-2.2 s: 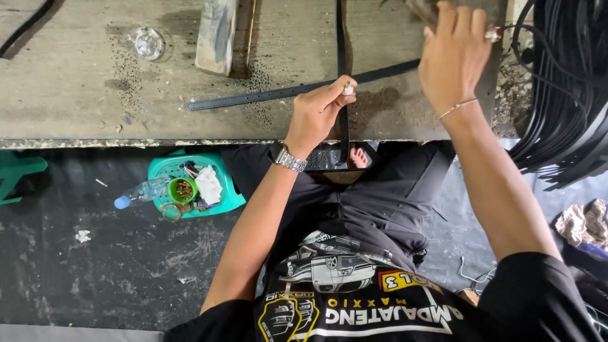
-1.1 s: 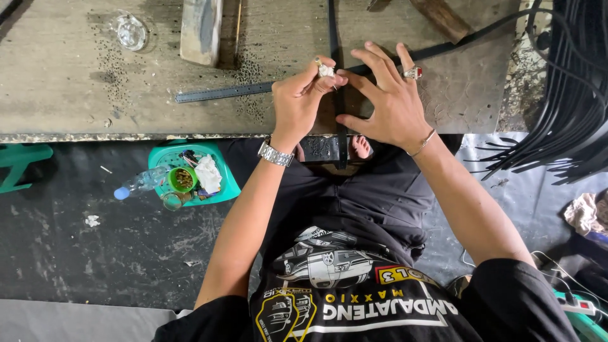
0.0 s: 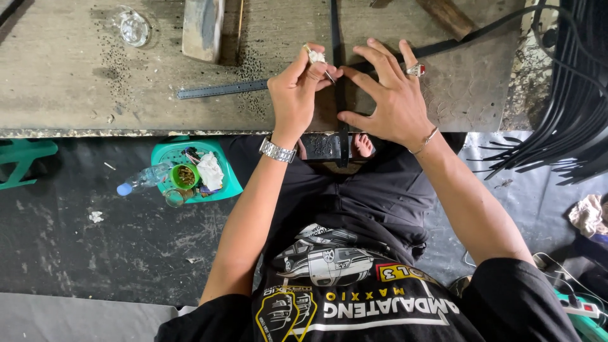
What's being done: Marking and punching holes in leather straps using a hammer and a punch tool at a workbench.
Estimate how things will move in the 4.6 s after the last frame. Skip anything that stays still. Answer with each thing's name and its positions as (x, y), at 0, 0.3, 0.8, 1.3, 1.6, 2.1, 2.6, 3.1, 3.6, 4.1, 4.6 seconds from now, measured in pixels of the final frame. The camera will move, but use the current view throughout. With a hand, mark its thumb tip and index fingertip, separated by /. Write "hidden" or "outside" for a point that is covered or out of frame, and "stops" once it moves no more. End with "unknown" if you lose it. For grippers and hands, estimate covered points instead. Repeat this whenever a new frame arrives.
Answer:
hammer with wooden handle: (439, 11) (439, 11) (439, 11) (439, 11) (431, 43) (418, 95) (418, 7) (427, 7) stops
metal punch with white wrapping: (318, 60) (328, 63) (333, 66) (344, 75) (342, 79) (341, 81) (340, 82) (305, 57) (290, 52) (261, 51) (263, 50)
left hand: (322, 63)/(325, 51) (331, 68)/(335, 57) (336, 72)/(337, 56) (346, 82)/(350, 68) (348, 81)/(351, 69) (346, 83)/(349, 69) (345, 82)/(348, 68) (310, 57)/(315, 45) (294, 54)/(298, 43) (252, 56)/(261, 44) (254, 57)/(264, 42)
right hand: (334, 112)/(346, 75) (338, 113)/(348, 74) (338, 113)/(348, 73) (410, 16)/outside outside (410, 130)/(430, 98) (416, 24)/(438, 12) (337, 101)/(344, 67) (335, 112)/(341, 77) (337, 116)/(342, 73) (338, 123)/(340, 64)

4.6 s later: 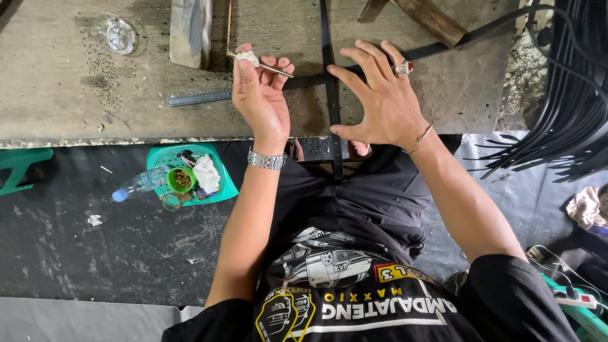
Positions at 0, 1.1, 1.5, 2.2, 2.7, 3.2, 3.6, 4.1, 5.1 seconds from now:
metal punch with white wrapping: (251, 60) (265, 64) (269, 65) (294, 53) (288, 54) (293, 61) stops
left hand: (243, 65)/(253, 48) (261, 65)/(271, 52) (266, 65)/(276, 51) (304, 48)/(306, 30) (326, 74)/(318, 54) (312, 68)/(319, 54) (305, 70)/(293, 31) (333, 97)/(322, 39) (338, 101)/(326, 43)
right hand: (330, 128)/(331, 69) (322, 111)/(339, 57) (335, 97)/(328, 71) (331, 88)/(325, 62) (324, 102)/(328, 63) (331, 87)/(331, 66) (331, 85)/(329, 66) (334, 84)/(330, 66) (327, 98)/(343, 46)

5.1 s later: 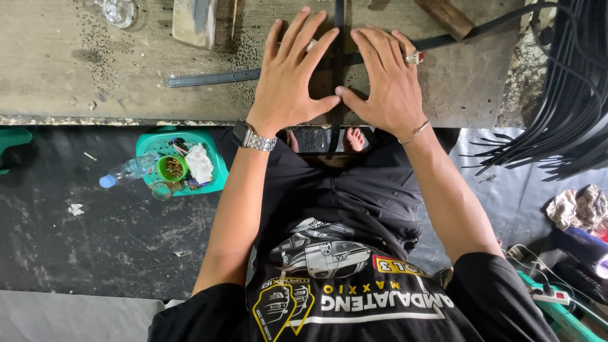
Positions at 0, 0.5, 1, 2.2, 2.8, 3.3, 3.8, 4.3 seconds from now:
right hand: (336, 87)/(355, 34) (334, 84)/(355, 33) (335, 84)/(354, 33) (335, 83)/(351, 32) (338, 79)/(341, 51) (337, 79)/(340, 64) (357, 77)/(341, 78) (359, 85)/(339, 90)

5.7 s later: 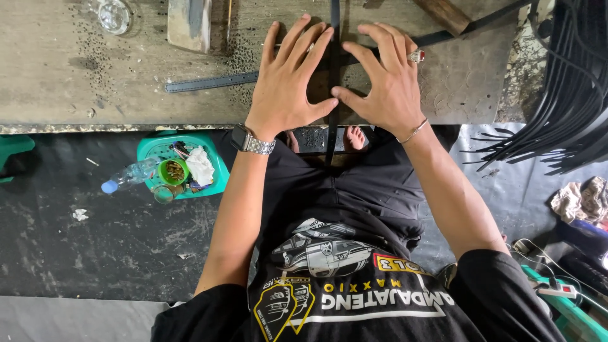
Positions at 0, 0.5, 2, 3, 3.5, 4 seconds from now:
black leather strap: (335, 48) (331, 54) (329, 53) outside outside outside
left hand: (344, 91)/(332, 30) (337, 88)/(331, 28) (336, 87)/(330, 28) (306, 51)/(314, 4) outside outside
right hand: (329, 88)/(346, 48) (335, 95)/(344, 47) (335, 91)/(347, 44) (349, 52)/(350, 36) (387, 23)/(376, 18) outside

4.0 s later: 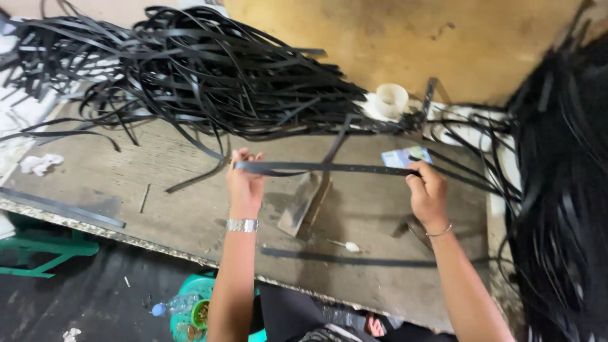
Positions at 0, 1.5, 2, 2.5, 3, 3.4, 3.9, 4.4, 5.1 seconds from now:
metal punch with white wrapping: (351, 246) (351, 246) (351, 246) (351, 246) (351, 246) (351, 246) (351, 246) (351, 246) (343, 229)
black leather strap with punched holes: (356, 261) (378, 260) (369, 257) (374, 255) (369, 253) (362, 255) (365, 221) stops
left hand: (235, 151)/(247, 151) (357, 251)/(362, 246) (339, 237)/(345, 232) (347, 243)/(349, 242) (319, 244)/(323, 240) (327, 248)/(326, 248) (320, 242)/(346, 232) (342, 243)/(337, 239) (334, 228)/(329, 225)
right hand: (412, 175)/(406, 172) (403, 264)/(401, 257) (404, 261)/(405, 257) (403, 261)/(405, 257) (406, 261)/(406, 259) (395, 262)/(396, 262) (394, 243)/(391, 233) (369, 262)/(372, 246) (350, 276)/(358, 246)

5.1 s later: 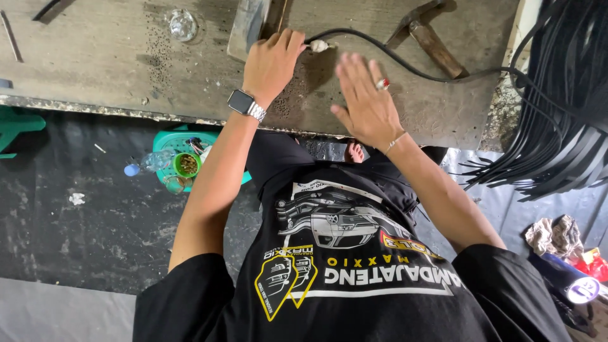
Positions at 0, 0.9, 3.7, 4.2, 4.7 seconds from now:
metal punch with white wrapping: (318, 46) (300, 6) hidden hidden hidden
black leather strap with punched holes: (347, 30) outside hidden (365, 15) (372, 15)
left hand: (304, 44)/(297, 40) (278, 6)/(277, 12) unknown
right hand: (329, 105)/(338, 64) (292, 103)/(293, 57) (301, 99)/(320, 48) (335, 127)/(327, 93) (321, 125)/(327, 79)

